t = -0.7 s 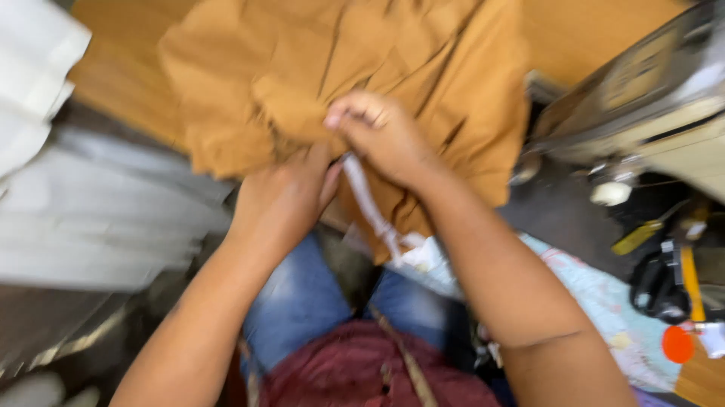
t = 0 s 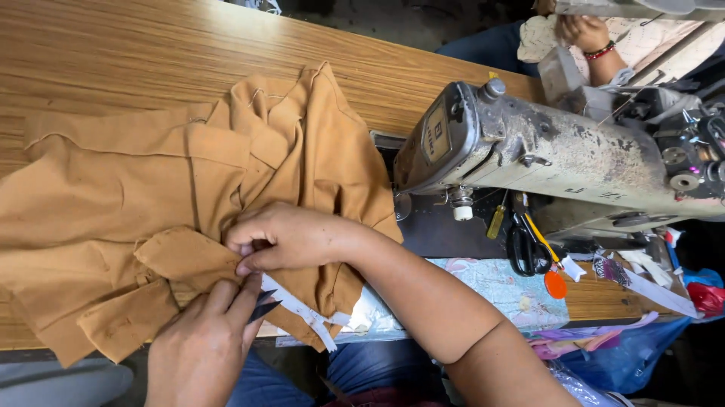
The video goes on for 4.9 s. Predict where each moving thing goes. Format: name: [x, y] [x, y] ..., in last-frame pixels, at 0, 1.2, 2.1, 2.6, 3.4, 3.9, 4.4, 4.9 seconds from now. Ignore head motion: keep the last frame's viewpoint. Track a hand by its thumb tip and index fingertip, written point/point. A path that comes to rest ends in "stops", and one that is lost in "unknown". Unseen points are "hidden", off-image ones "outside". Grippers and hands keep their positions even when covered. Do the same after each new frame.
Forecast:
mustard trousers with white zipper: [215, 215] [238, 208] [280, 188] [275, 186] [333, 155] [228, 238] [227, 246] [227, 248]
black thread snips: [259, 306] [260, 281] [243, 295] [208, 312] [316, 296] [254, 332] [259, 298] [188, 345]
left hand: [264, 314]/[254, 269] [250, 303]/[260, 254] [235, 263]/[227, 273] [215, 307]/[221, 288] [310, 294]/[334, 247] [234, 345]/[244, 301] [263, 305]/[247, 296] [193, 326]/[190, 331]
right hand: [237, 273]/[250, 258] [238, 234]/[248, 236] [235, 263]/[238, 260] [247, 272]/[252, 267] [281, 222]/[278, 214] [227, 257]/[234, 252] [222, 264]/[230, 257] [221, 263]/[227, 257]

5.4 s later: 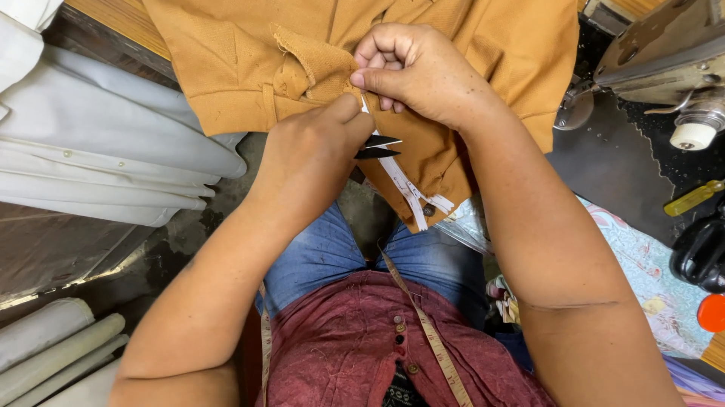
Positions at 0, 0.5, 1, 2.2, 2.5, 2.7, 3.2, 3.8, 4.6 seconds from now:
mustard trousers with white zipper: [362, 62] [368, 61] [366, 67] [369, 68] [370, 69] [368, 69] [368, 77] [365, 75] [382, 57]
black thread snips: [373, 147] [338, 223] [371, 141] [383, 161] [361, 175] [380, 178] [358, 230] [392, 217] [402, 189]
left hand: [344, 137]/[352, 139] [360, 230]/[345, 232] [337, 139]/[345, 132] [355, 146]/[358, 151] [360, 193]/[374, 173] [354, 175]/[367, 164] [348, 235]/[370, 224] [381, 186]/[375, 200] [391, 200]/[412, 181]
right hand: [349, 79]/[359, 73] [352, 80]/[361, 73] [351, 80]/[361, 74] [351, 78]/[362, 74] [353, 76]/[363, 74] [353, 78]/[361, 75] [354, 78]/[362, 72] [354, 76]/[361, 68] [375, 54]/[385, 56]

